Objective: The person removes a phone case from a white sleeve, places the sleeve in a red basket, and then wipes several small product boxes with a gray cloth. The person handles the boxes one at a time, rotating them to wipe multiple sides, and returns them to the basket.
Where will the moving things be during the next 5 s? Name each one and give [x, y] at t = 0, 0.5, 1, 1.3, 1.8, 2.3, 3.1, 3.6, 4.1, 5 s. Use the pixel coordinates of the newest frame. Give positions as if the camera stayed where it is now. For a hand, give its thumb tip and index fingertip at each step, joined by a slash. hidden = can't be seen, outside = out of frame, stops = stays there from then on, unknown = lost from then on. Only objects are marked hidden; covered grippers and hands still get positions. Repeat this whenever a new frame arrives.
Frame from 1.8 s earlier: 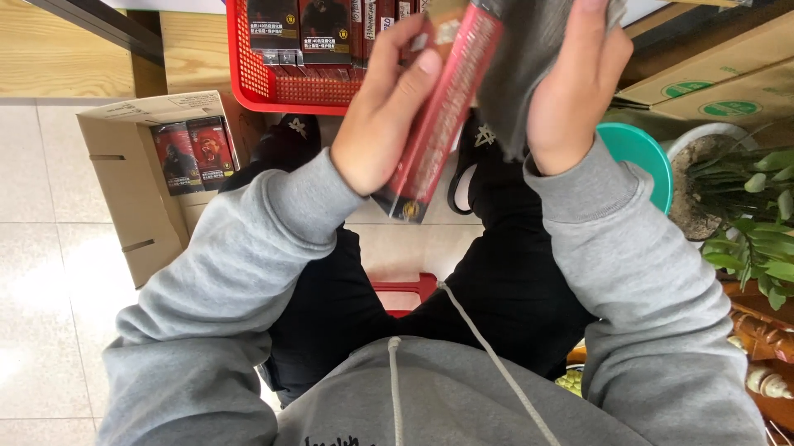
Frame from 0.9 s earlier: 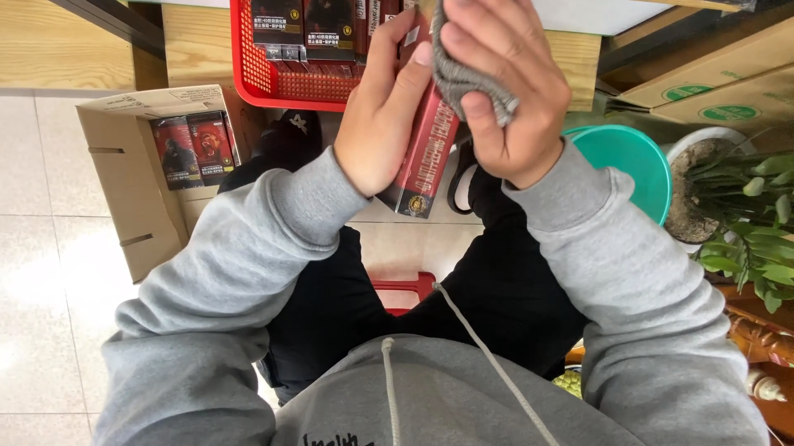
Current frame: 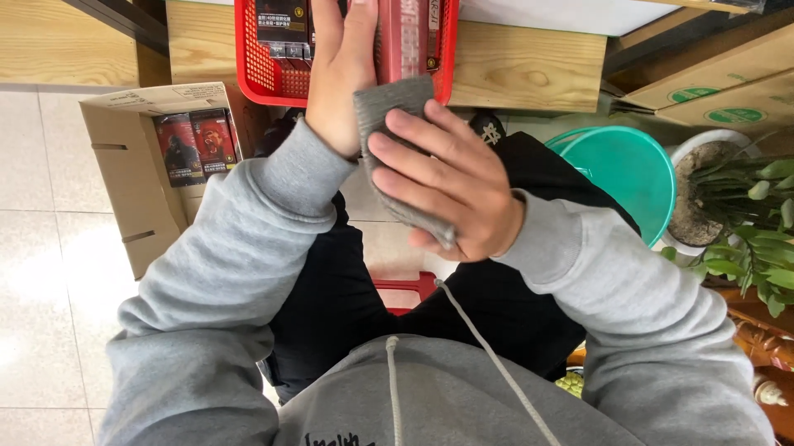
red and black product box: [403, 50] [447, 121] [433, 87] [394, 18] [440, 146] [468, 67] [423, 67] [425, 100] [378, 15] [431, 53]
gray cloth: [397, 136] [511, 72] [529, 60] [409, 81] [460, 61] [547, 67] [485, 98] [465, 75] [451, 68] [521, 93]
left hand: outside [441, 68]/[429, 5] [415, 27]/[423, 14] outside [462, 86]/[465, 24] [479, 102]/[468, 46] [420, 68]/[435, 8] [416, 70]/[439, 32] [416, 55]/[428, 28] [411, 42]/[432, 1]
right hand: [425, 235]/[382, 166] [517, 91]/[498, 16] [607, 22]/[562, 30] [385, 204]/[353, 116] [454, 107]/[452, 13] [664, 22]/outside [515, 139]/[465, 55] [509, 187]/[452, 91] [449, 197]/[404, 112] [614, 61]/[545, 43]

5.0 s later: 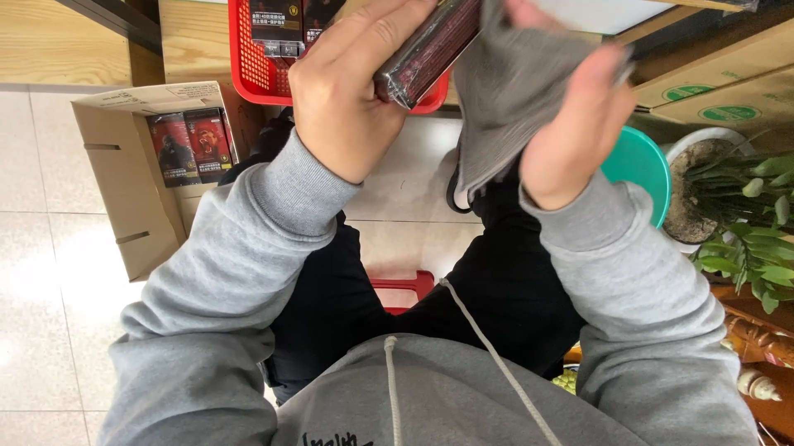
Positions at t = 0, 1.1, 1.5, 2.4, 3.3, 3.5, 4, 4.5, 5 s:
red and black product box: [424, 52] [383, 87] [396, 74] [399, 71] [438, 55] [436, 54] [402, 91] [382, 85] [425, 54]
gray cloth: [515, 93] [440, 59] [449, 70] [457, 79] [508, 85] [553, 66] [434, 55] [432, 61] [517, 81]
left hand: [405, 41]/[425, 0] [405, 59]/[411, 59] [403, 56]/[423, 12] [395, 61]/[422, 13] [414, 49]/[433, 4] [423, 50]/[449, 18] [389, 66]/[410, 47] [395, 50]/[390, 72] [395, 59]/[422, 11]
right hand: [608, 61]/[539, 43] [446, 187]/[400, 95] [461, 167]/[424, 72] [479, 142]/[438, 76] [603, 41]/[541, 37] [583, 86]/[590, 59] [477, 153]/[426, 76] [473, 185]/[415, 112] [642, 51]/outside

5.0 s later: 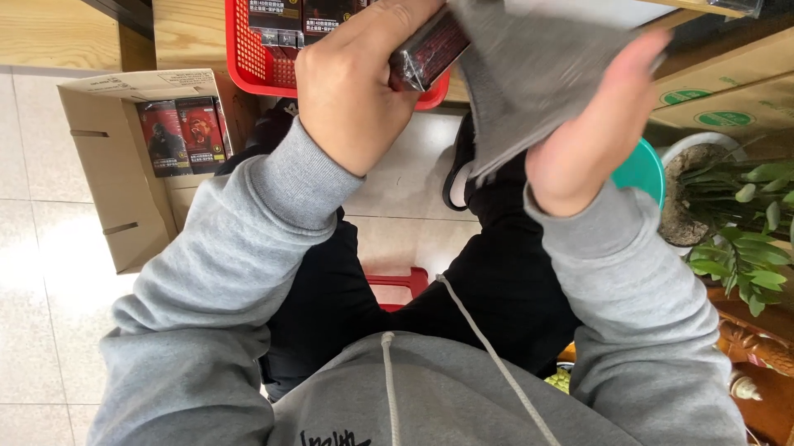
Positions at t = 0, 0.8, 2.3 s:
gray cloth: [527, 81] [419, 54] [514, 67]
left hand: [400, 54]/[432, 4] [415, 65]/[382, 85] [443, 64]/[426, 1]
right hand: [658, 54]/outside [445, 176]/[406, 76] [623, 10]/[573, 20]

